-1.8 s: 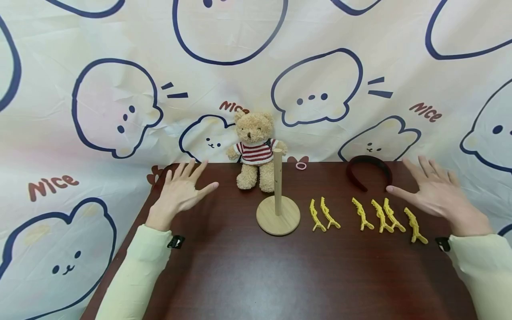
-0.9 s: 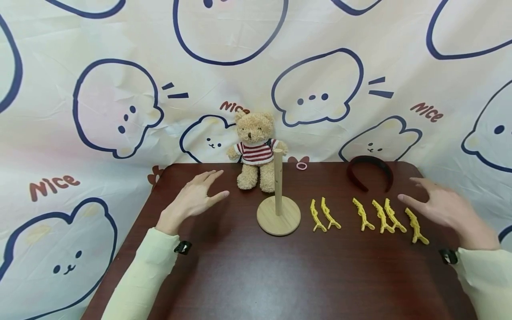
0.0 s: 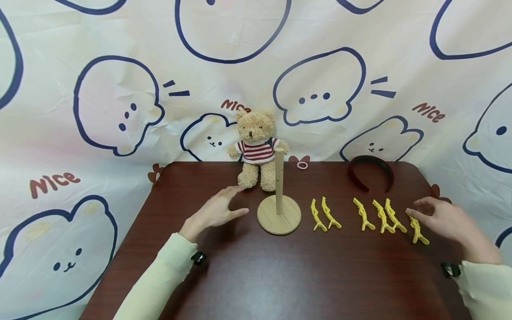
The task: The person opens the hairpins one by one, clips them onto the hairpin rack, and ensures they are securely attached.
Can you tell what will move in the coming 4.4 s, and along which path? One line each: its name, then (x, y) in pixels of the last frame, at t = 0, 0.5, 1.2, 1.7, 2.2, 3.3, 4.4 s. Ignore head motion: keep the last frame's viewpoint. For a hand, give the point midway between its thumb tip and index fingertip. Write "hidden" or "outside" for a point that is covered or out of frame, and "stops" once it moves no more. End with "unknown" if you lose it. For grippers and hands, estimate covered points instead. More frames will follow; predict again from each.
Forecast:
yellow hair clip: (416, 226) (416, 226) (416, 226) (416, 224) (416, 224) (411, 209) (359, 199)
left hand: (241, 198) (250, 207) (257, 212) stops
right hand: (407, 208) (409, 219) (411, 228) (412, 235) (411, 241) (415, 226) (368, 212)

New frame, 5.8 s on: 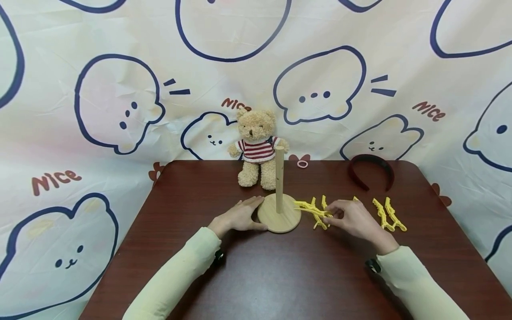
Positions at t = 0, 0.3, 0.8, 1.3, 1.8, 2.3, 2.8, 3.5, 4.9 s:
yellow hair clip: (309, 207) (305, 207) (295, 206) (289, 206) (285, 206) stops
right hand: (320, 217) (314, 217) (303, 216) (296, 214) (292, 212) (290, 210) (288, 208) (288, 207) (331, 203)

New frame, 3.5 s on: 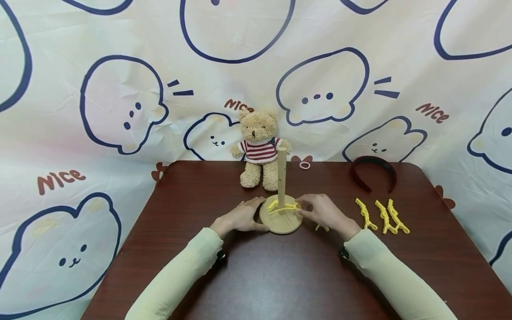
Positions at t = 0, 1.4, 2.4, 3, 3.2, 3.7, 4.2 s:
right hand: (291, 208) (333, 205) (367, 207) (388, 213) (393, 216) (394, 221) (398, 224)

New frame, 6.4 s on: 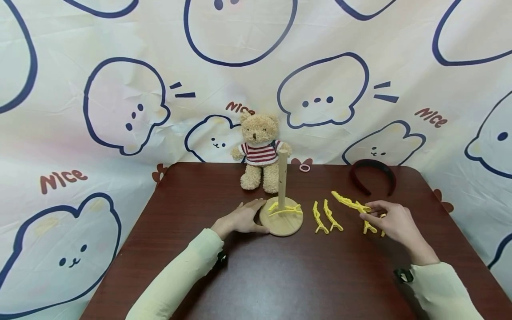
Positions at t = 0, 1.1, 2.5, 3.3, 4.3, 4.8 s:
yellow hair clip: (349, 202) (309, 206) (287, 203) stops
right hand: (358, 212) (318, 214) (294, 207) (292, 207) (303, 207) (319, 209)

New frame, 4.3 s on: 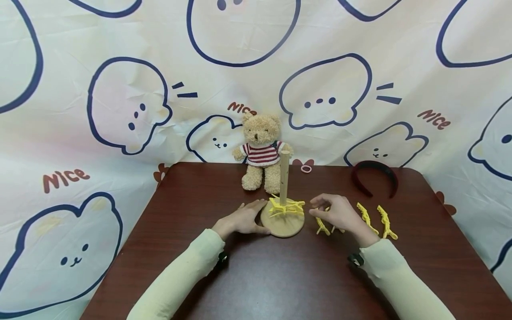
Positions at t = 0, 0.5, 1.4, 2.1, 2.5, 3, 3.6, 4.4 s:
right hand: (305, 208) (320, 210) (354, 213) (376, 222) (383, 225) (384, 232) (385, 239) (389, 225)

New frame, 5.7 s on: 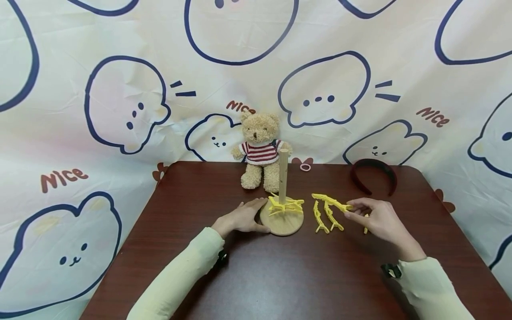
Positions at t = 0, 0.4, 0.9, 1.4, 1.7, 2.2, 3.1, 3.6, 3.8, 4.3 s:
yellow hair clip: (330, 200) (317, 198) (303, 195) (294, 196) (290, 194) (287, 194) stops
right hand: (340, 211) (328, 209) (314, 207) (304, 205) (299, 204) (296, 203) (294, 201) (299, 201) (306, 202) (324, 206)

